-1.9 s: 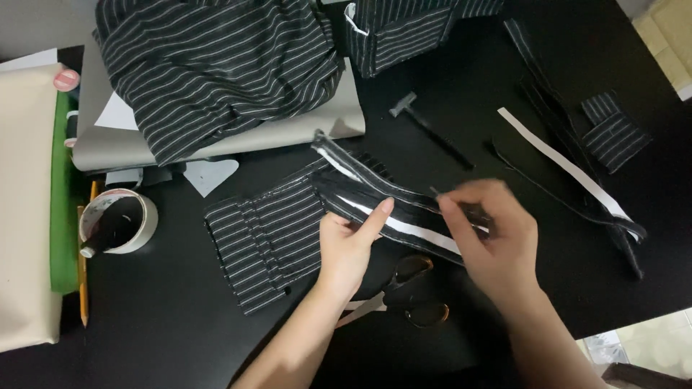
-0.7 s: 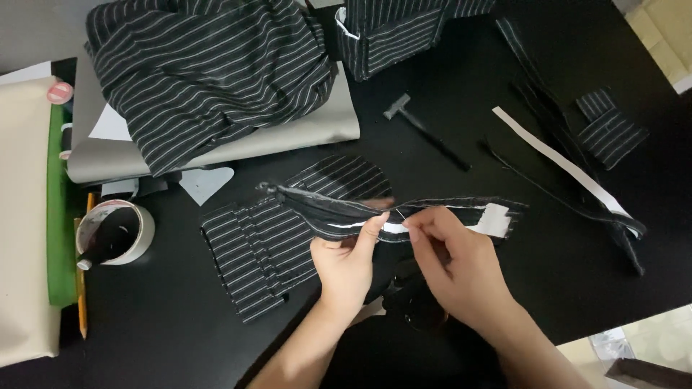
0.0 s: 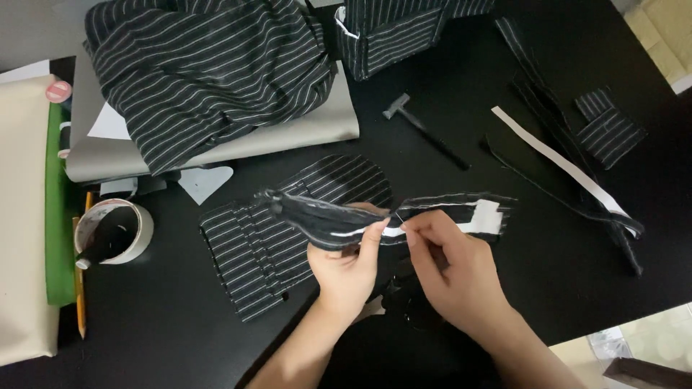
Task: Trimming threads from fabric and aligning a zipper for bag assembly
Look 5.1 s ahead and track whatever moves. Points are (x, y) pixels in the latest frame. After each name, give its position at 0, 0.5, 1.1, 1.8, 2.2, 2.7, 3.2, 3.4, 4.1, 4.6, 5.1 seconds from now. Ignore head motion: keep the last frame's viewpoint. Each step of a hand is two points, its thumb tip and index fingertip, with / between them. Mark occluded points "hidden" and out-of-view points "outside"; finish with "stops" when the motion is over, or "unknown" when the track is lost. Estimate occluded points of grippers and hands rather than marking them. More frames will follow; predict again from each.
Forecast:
pinstriped fabric zipper panel with white backing: (389, 221) (413, 241) (412, 230) (377, 215) (397, 217) (384, 223) (371, 199) (373, 198) (372, 200) (388, 202) (392, 178)
sewing needle with black thread: (399, 218) hidden hidden (368, 192) hidden hidden hidden hidden hidden hidden hidden
left hand: (383, 220)/(382, 219) (400, 262)/(411, 250) (389, 260)/(412, 246) (372, 224)/(375, 212) (388, 243)/(405, 236) (379, 239)/(395, 233) (358, 217)/(376, 209) (358, 215)/(378, 207) (356, 219)/(376, 206) (375, 203)/(392, 187) (401, 224)/(404, 180)
right hand: (411, 240)/(406, 236) (417, 256)/(414, 245) (419, 254)/(413, 246) (491, 281)/(476, 268) (442, 214)/(433, 191) (391, 210)/(390, 207) (343, 326)/(346, 308) (348, 322)/(356, 322) (351, 368)/(343, 356) outside outside

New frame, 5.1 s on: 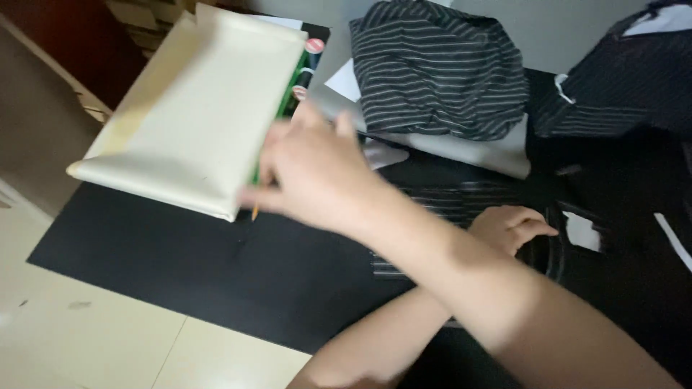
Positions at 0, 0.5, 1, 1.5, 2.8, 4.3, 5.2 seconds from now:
pinstriped fabric zipper panel with white backing: (549, 225) (574, 237) (589, 242) (567, 240) (540, 240) (555, 254) (596, 253)
left hand: (540, 267)/(558, 231) (559, 243)/(579, 239) (581, 251)/(586, 253) (561, 251)/(572, 249) (535, 210)/(533, 207) (553, 226)/(549, 216) (545, 214)/(580, 257)
right hand: (235, 207)/(276, 201) (625, 189)/(622, 168) (598, 226)/(589, 223) (559, 221)/(560, 223) outside outside (617, 263)/(628, 289)

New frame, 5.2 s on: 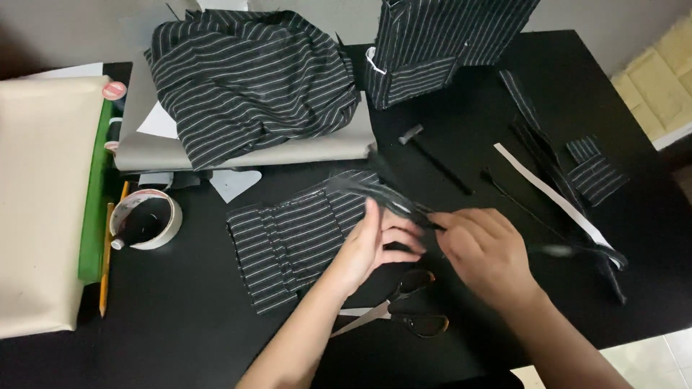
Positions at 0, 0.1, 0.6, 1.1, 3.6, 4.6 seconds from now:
pinstriped fabric zipper panel with white backing: (422, 218) (424, 222) (420, 227) (430, 225) (402, 212) (412, 219)
left hand: (370, 199)/(419, 222) (359, 205)/(414, 191) (390, 222)/(395, 212) (403, 230)/(398, 216) (371, 198)/(363, 213) (393, 216)/(374, 231)
right hand: (436, 223)/(449, 243) (433, 229)/(446, 246) (439, 222)/(467, 244) (440, 213)/(481, 222) (607, 229)/(582, 223) (460, 204)/(469, 217)

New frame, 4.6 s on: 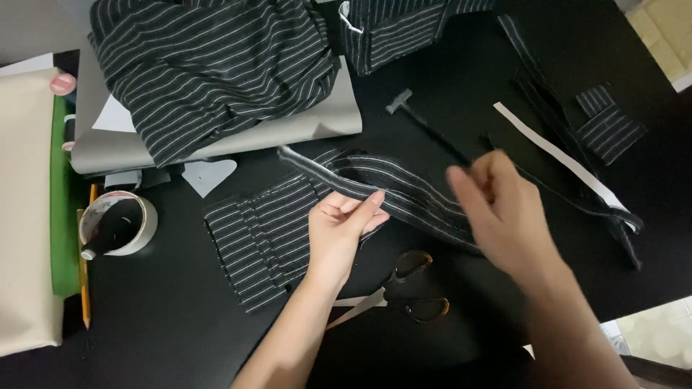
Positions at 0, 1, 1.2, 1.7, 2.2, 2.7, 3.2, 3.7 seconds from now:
pinstriped fabric zipper panel with white backing: (400, 200) (399, 196) (398, 196) (395, 197) (392, 196) (396, 200) (386, 204) (401, 223)
left hand: (379, 198)/(359, 217) (387, 203)/(383, 215) (387, 204)/(383, 217) (380, 218)/(378, 206) (374, 222)/(377, 206) (377, 215)/(383, 215) (376, 203)/(374, 204) (395, 220)/(389, 214)
right hand: (452, 179)/(463, 193) (414, 228)/(404, 226) (415, 226)/(404, 224) (413, 225)/(406, 224) (407, 223)/(395, 217) (445, 215)/(454, 178) (456, 288)/(464, 266) (408, 220)/(404, 215)

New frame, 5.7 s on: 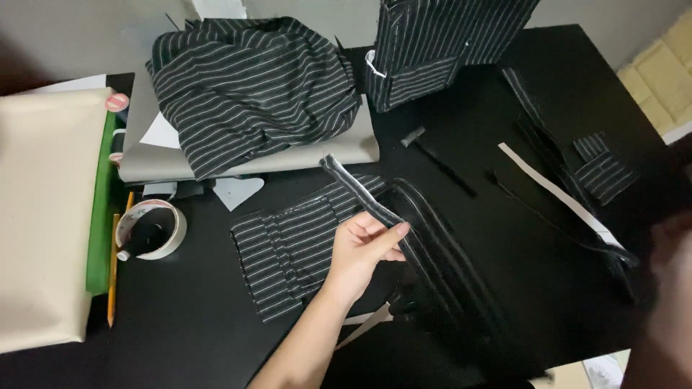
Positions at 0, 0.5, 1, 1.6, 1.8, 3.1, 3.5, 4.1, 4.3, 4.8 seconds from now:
pinstriped fabric zipper panel with white backing: (424, 243) (417, 244) (415, 244) (422, 264) (423, 272) (387, 277) (384, 274) (391, 268) (405, 263) (423, 258)
left hand: (403, 228)/(402, 224) (393, 229)/(393, 220) (395, 229)/(382, 234) (416, 254)/(426, 249) (414, 268)/(408, 268) (407, 267)/(420, 258) (404, 255)/(415, 243) (411, 237)/(416, 222) (414, 236)/(420, 211) (410, 233)/(412, 206)

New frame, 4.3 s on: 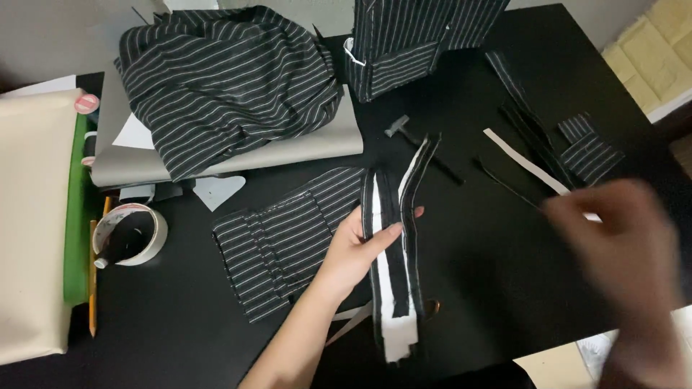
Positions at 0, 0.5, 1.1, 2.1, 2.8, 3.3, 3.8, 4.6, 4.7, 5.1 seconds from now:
pinstriped fabric zipper panel with white backing: (394, 254) (411, 247) (400, 239) (398, 226) (396, 227) (392, 227) (392, 220) stops
left hand: (401, 226)/(406, 201) (397, 223)/(398, 195) (390, 218)/(378, 188) (379, 210)/(375, 214) (381, 208)/(373, 211) (380, 218)/(374, 228) (381, 217)/(379, 220) stops
right hand: (551, 206)/(567, 206) (427, 205)/(466, 201) (419, 204)/(447, 202) unknown

